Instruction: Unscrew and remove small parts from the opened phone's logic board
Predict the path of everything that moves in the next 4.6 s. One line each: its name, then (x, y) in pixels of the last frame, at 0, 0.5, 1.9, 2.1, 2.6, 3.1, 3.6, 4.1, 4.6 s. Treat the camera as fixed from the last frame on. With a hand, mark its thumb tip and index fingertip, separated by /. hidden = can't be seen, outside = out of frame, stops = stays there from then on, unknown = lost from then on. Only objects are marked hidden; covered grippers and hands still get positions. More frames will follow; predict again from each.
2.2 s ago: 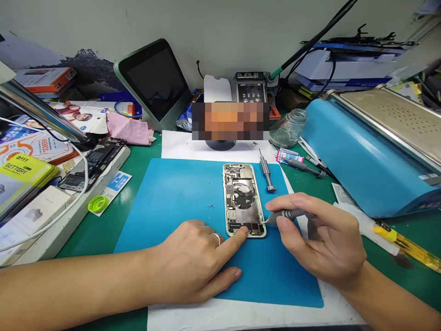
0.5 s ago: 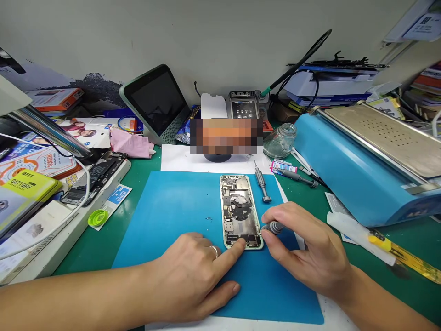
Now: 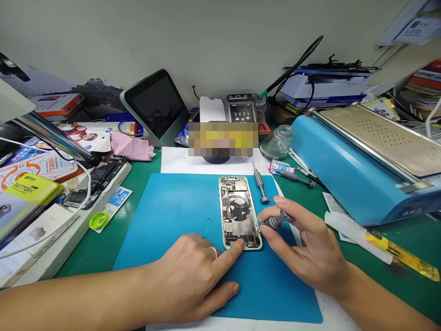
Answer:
gray precision screwdriver: (273, 222) (280, 209) (286, 211) (282, 208) (268, 229) (262, 227) (263, 223) stops
right hand: (266, 225)/(270, 201) (269, 214)/(277, 181) (273, 213)/(283, 184) (270, 207)/(270, 184) (262, 206)/(253, 199) (261, 207)/(251, 198) (255, 201)/(246, 196) (232, 167)/(232, 157) (254, 166)/(250, 168)

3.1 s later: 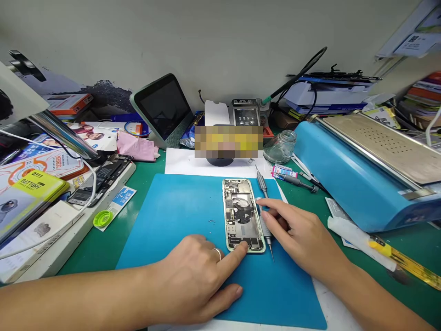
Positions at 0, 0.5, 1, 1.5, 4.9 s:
right hand: (265, 210)/(255, 201) (261, 204)/(251, 199) (237, 169)/(237, 159) (259, 169)/(255, 171) unknown

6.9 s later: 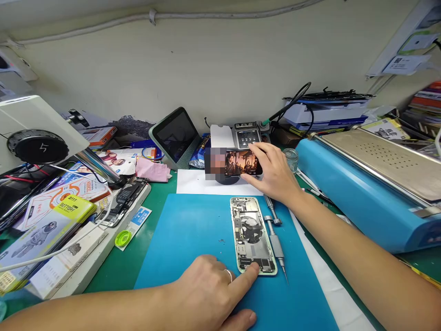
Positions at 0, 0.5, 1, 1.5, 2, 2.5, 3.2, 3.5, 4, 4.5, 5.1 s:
left hand: (254, 319)/(259, 267) (255, 320)/(259, 267) (254, 320)/(259, 267) (253, 318)/(258, 267) (253, 320)/(258, 267) (253, 320)/(258, 267) (257, 318)/(259, 267) (256, 319)/(259, 266) (253, 316)/(258, 266) (251, 315)/(257, 268) (254, 304)/(256, 268)
right hand: (243, 172)/(247, 144) (241, 171)/(245, 145) (242, 168)/(245, 146) (240, 172)/(243, 145) (242, 169)/(243, 145) (242, 174)/(239, 156) (254, 163)/(258, 142) (255, 165)/(258, 143) (268, 190)/(266, 197) (274, 198)/(280, 214) (270, 209)/(269, 214)

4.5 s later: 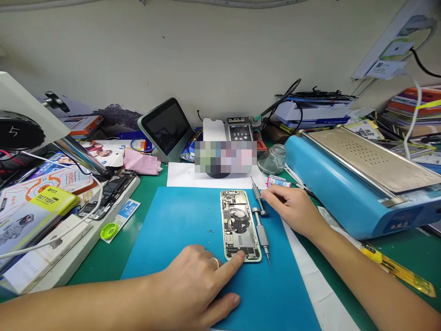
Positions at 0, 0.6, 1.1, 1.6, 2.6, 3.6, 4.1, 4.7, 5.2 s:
gray precision screwdriver: (262, 234) (262, 234) (262, 234) (262, 234) (267, 205) (246, 238) (243, 238) (242, 242) (240, 241)
left hand: (238, 298)/(245, 255) (240, 287)/(243, 256) (241, 288)/(245, 255) (240, 292)/(245, 257) (237, 289)/(245, 257) (234, 293)/(241, 255) stops
right hand: (263, 190)/(269, 205) (259, 201)/(258, 206) (255, 210)/(253, 211) (257, 207)/(252, 208) (267, 207)/(264, 196) (250, 241)/(251, 220) (247, 241)/(247, 221) (246, 243)/(244, 228) (245, 246)/(243, 231)

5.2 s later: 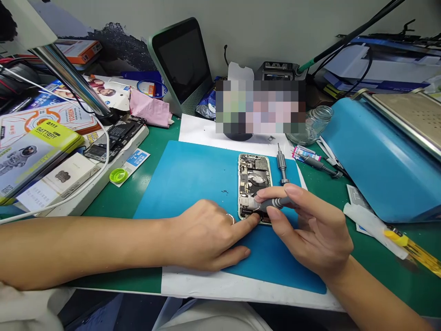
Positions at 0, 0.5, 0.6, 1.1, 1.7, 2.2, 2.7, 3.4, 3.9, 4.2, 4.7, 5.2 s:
gray precision screwdriver: (271, 204) (272, 203) (272, 203) (274, 200) (272, 201) (273, 202) (272, 203) (271, 203) (319, 193) (309, 205) (311, 206) (311, 212)
left hand: (246, 250)/(256, 218) (247, 251)/(256, 218) (246, 250)/(255, 218) (245, 250)/(255, 218) (246, 249)/(256, 217) (247, 249)/(255, 217) (246, 248)/(255, 216) (245, 248)/(254, 216) (247, 250)/(257, 221) (248, 251)/(261, 223) (249, 251)/(262, 224) (249, 251)/(264, 225)
right hand: (268, 211)/(293, 191) (271, 209)/(292, 183) (267, 209)/(291, 189) (269, 205)/(288, 182) (270, 207)/(293, 184) (281, 205)/(294, 180) (278, 209)/(294, 186) (282, 210)/(293, 189) (308, 198)/(361, 164) (301, 212)/(337, 184) (302, 211)/(332, 184) (308, 217)/(331, 201)

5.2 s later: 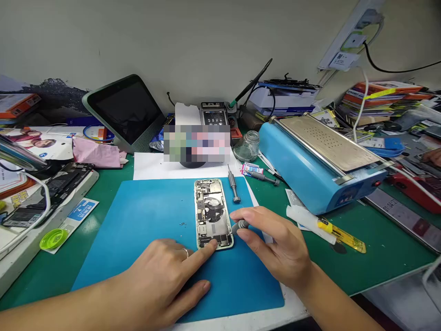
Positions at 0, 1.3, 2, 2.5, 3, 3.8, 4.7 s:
gray precision screwdriver: (239, 225) (239, 226) (237, 225) (234, 224) (233, 225) (239, 229) (218, 231)
right hand: (242, 229)/(240, 216) (243, 226)/(233, 214) (243, 226)/(236, 209) (239, 225)/(231, 210) (239, 227)/(234, 207) (236, 228)/(243, 208) (223, 231)/(216, 216)

